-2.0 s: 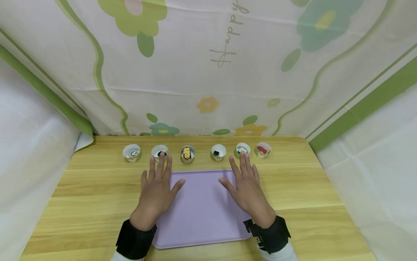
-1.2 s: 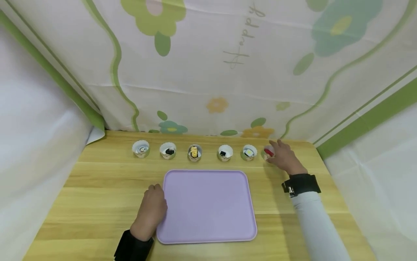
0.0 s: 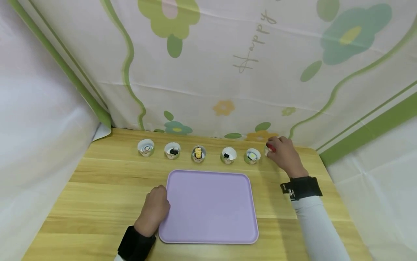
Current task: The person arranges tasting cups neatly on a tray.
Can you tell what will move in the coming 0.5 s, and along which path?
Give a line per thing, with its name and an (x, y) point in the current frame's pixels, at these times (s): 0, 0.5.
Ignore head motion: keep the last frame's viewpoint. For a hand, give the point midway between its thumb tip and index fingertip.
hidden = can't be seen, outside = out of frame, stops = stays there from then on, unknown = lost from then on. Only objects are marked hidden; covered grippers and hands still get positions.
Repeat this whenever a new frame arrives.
cup with red tuna sushi: (270, 149) (227, 156)
right hand: (270, 148) (228, 154)

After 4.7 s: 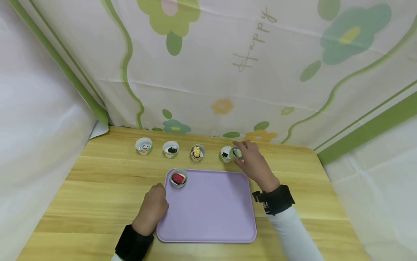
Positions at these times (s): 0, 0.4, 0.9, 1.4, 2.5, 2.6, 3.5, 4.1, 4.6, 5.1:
cup with pale green-centered sushi roll: (238, 153) (216, 162) (203, 175) (200, 179) stops
right hand: (233, 153) (212, 162) (199, 177) (195, 181) (215, 156) (219, 155) (225, 154) stops

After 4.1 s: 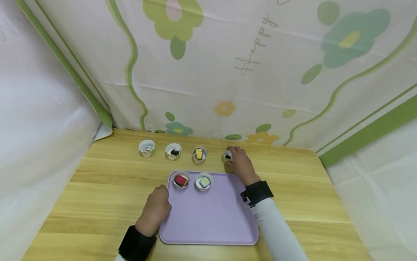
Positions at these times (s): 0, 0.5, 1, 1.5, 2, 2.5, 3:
white cup with square-seaweed rice ball: (228, 157) (231, 157) (231, 155) (225, 165) (221, 180) (221, 183) (222, 183)
right hand: (227, 157) (229, 156) (228, 156) (224, 166) (220, 181) stops

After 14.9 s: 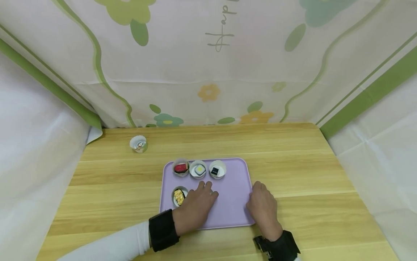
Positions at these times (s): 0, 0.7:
left hand: (211, 205) (205, 166)

